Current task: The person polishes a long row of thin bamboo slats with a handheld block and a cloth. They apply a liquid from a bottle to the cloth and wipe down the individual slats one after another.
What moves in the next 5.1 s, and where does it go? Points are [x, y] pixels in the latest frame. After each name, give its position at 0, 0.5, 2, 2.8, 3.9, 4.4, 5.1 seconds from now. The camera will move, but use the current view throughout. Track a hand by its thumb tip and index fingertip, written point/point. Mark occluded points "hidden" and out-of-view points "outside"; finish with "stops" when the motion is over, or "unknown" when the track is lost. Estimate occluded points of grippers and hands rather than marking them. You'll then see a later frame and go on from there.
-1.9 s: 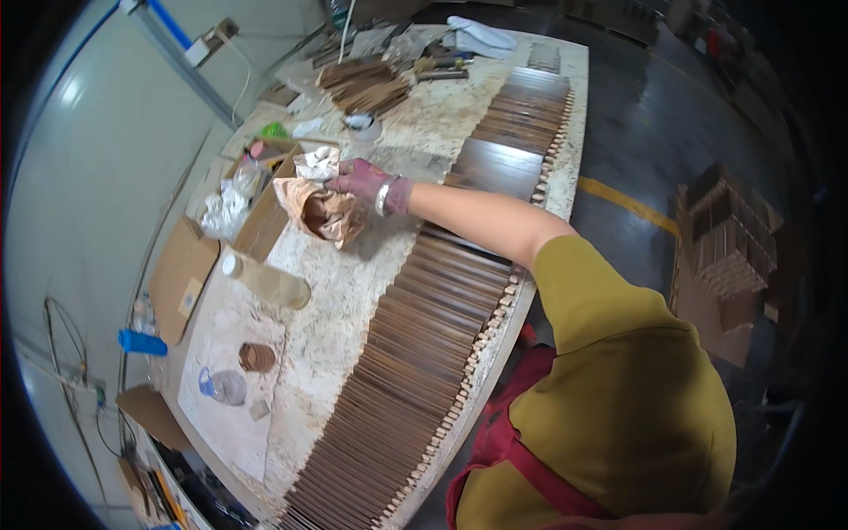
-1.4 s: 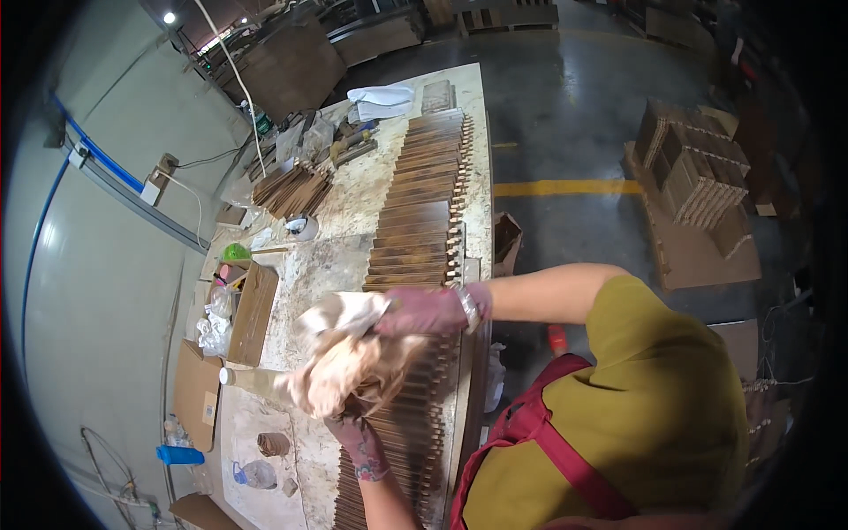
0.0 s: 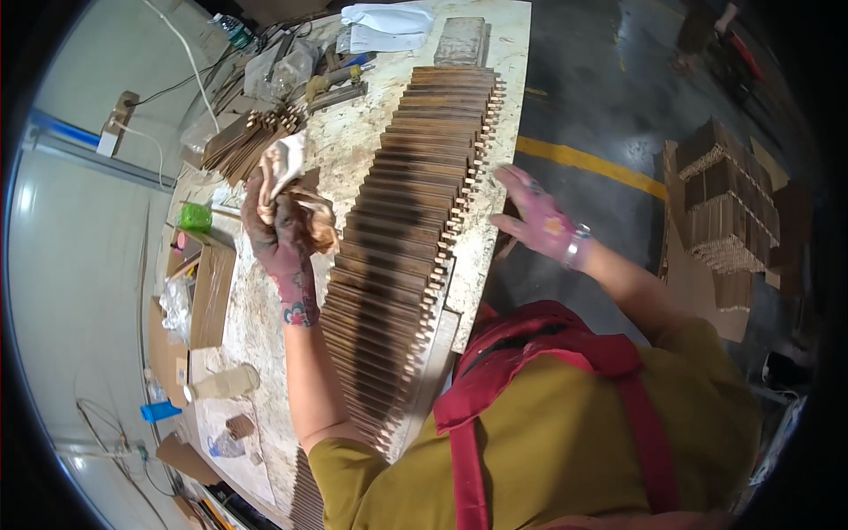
stained white cloth: [294, 196] [414, 193] [323, 164] [331, 169] [391, 137] [373, 146] [406, 133]
left hand: [297, 198]/[277, 172] [417, 217]/[425, 190] [321, 159]/[319, 139] [333, 163]/[325, 162] [398, 151]/[404, 141] [382, 169]/[395, 161] [413, 165]/[428, 155]
right hand: [495, 219]/[497, 173] [434, 215]/[444, 163] [431, 222]/[440, 166] [431, 221]/[439, 166] [440, 221]/[444, 169] [441, 220]/[446, 171] [454, 180]/[447, 151]

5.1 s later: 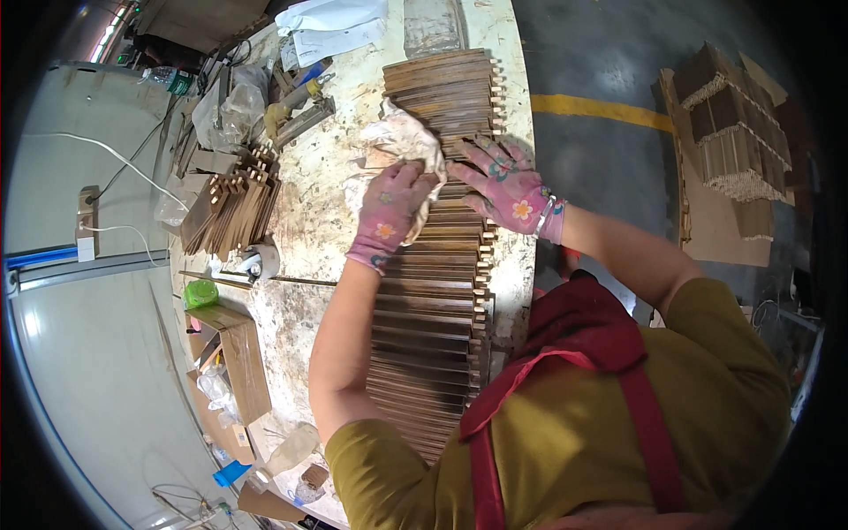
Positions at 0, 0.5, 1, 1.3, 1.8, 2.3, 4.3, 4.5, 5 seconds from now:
stained white cloth: [398, 156] [387, 177] [347, 181] [347, 181] [375, 157] [314, 186] [338, 185] [370, 148] [324, 166]
left hand: [417, 194]/[432, 177] [407, 201]/[417, 182] [362, 206]/[371, 191] [345, 161]/[354, 159] [398, 183]/[413, 163] [321, 177]/[323, 171] [343, 166]/[334, 156] [397, 169]/[400, 151] [324, 180]/[327, 171]
right hand: [470, 200]/[453, 166] [470, 198]/[454, 165] [469, 199]/[453, 166] [469, 199]/[455, 164] [467, 203]/[461, 169] [468, 195]/[463, 162] [476, 187]/[463, 145] stops

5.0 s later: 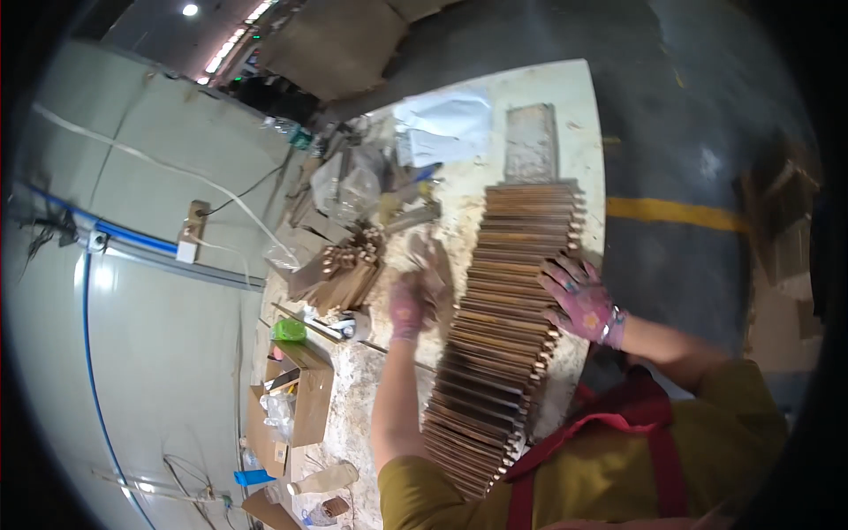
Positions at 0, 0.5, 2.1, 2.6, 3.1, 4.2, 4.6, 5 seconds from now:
stained white cloth: [427, 269] [476, 237] [482, 189] [455, 199] [457, 195] [407, 232] [601, 265] [667, 247]
left hand: [425, 281]/[428, 273] [478, 272]/[490, 249] [497, 196]/[496, 178] [457, 200]/[455, 187] [461, 208]/[462, 195] [379, 224]/[391, 213] [563, 227]/[569, 204] [612, 259]/[591, 211]
right hand: [548, 313]/[542, 277] [543, 298]/[538, 266] [544, 248]/[552, 197] [548, 244]/[557, 195] [548, 245]/[557, 196] [551, 240]/[555, 190] [612, 231]/[601, 221] [670, 208]/[655, 211]

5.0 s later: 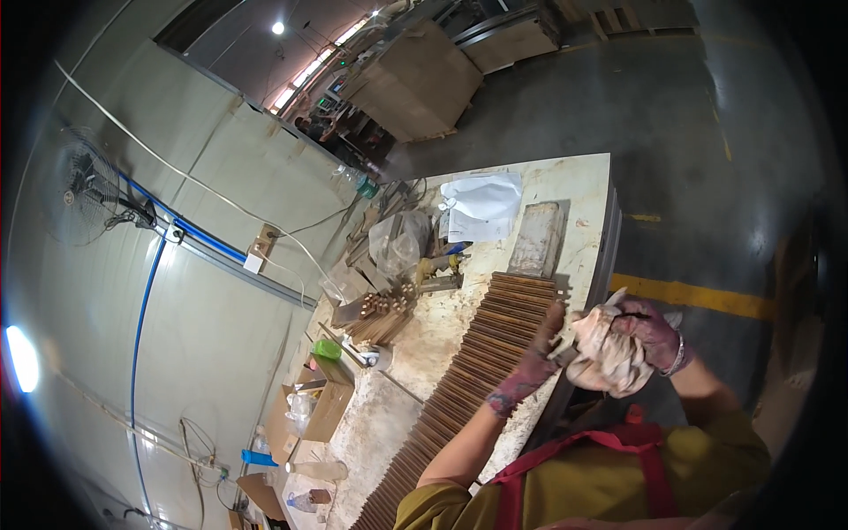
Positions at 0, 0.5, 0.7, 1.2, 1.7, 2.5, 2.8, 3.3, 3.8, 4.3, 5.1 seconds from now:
stained white cloth: [610, 350] [572, 345] [582, 370] [628, 321] [600, 348] [604, 348] [599, 367] [440, 351] [522, 293] [509, 267] [582, 248]
left hand: [568, 350]/[559, 309] [543, 349]/[555, 342] [552, 372]/[558, 347] [577, 352]/[557, 312] [562, 324]/[585, 313] [551, 339]/[545, 315] [598, 369]/[591, 333] [406, 359]/[411, 344] [541, 300]/[533, 279] [494, 275]/[483, 258] [514, 277]/[513, 262]
right hand: [621, 318]/[608, 318] [610, 310]/[604, 262] [601, 341]/[580, 315] [630, 299]/[616, 305] [643, 309]/[634, 310] [619, 323]/[611, 320] [596, 340]/[582, 333] [612, 323]/[608, 300] [544, 319]/[555, 276] [516, 296]/[535, 258] [579, 245]/[575, 230]

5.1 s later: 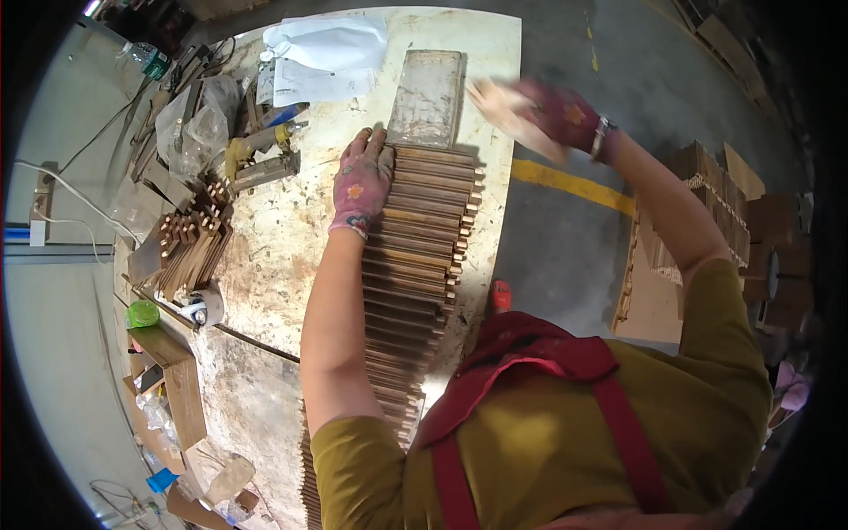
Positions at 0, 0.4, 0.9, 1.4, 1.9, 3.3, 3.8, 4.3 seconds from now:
stained white cloth: [514, 117] [500, 156] [541, 262] [558, 241] [527, 287] [293, 365] [309, 223] [291, 258]
left hand: [388, 151]/[381, 129] [389, 160]/[383, 136] [377, 152]/[368, 124] [522, 250]/[519, 206] [507, 306]/[499, 274] [302, 366]/[262, 342] [306, 226]/[297, 205] [292, 269]/[277, 245]
right hand: [514, 111]/[502, 90] [511, 184]/[493, 163] [545, 264]/[536, 251] [567, 238]/[555, 219] [560, 272]/[526, 256] [449, 305]/[442, 251] [425, 285]/[421, 233] [428, 280]/[424, 228]

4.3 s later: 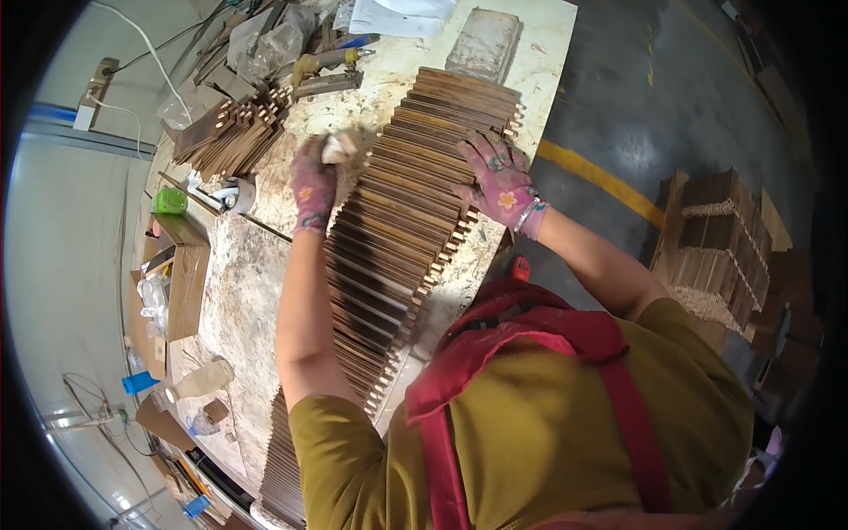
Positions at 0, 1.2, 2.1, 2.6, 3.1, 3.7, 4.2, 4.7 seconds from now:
stained white cloth: [339, 148] [523, 244] [497, 288] [400, 255] [348, 221] [514, 272] [230, 291] [259, 294]
left hand: [337, 159]/[330, 134] [388, 199]/[377, 171] [314, 318]/[297, 294] [348, 316]/[329, 291] [354, 239]/[343, 215] [364, 242]/[348, 212] [220, 316]/[206, 286] [265, 299]/[258, 286]
right hand: [459, 192]/[465, 146] [535, 242]/[528, 239] [489, 280]/[490, 240] [402, 308]/[368, 287] [339, 230]/[329, 194] [505, 265]/[507, 239] [389, 344]/[392, 285] [363, 356]/[360, 306]

